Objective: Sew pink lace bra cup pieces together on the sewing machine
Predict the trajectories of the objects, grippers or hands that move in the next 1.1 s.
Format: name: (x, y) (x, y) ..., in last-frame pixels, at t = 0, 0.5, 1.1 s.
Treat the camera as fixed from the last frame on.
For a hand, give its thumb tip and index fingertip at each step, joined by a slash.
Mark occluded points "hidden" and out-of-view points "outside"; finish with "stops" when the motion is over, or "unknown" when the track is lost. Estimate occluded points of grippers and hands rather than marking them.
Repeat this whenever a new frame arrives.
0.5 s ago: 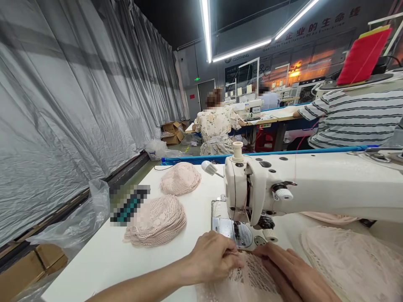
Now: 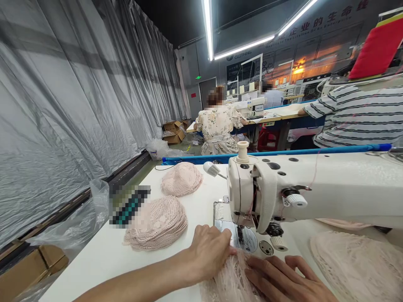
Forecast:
pink lace bra cup piece: (232, 279) (242, 264) (245, 251)
left hand: (233, 247)/(223, 247) (231, 252)/(231, 251) (242, 275)/(241, 283)

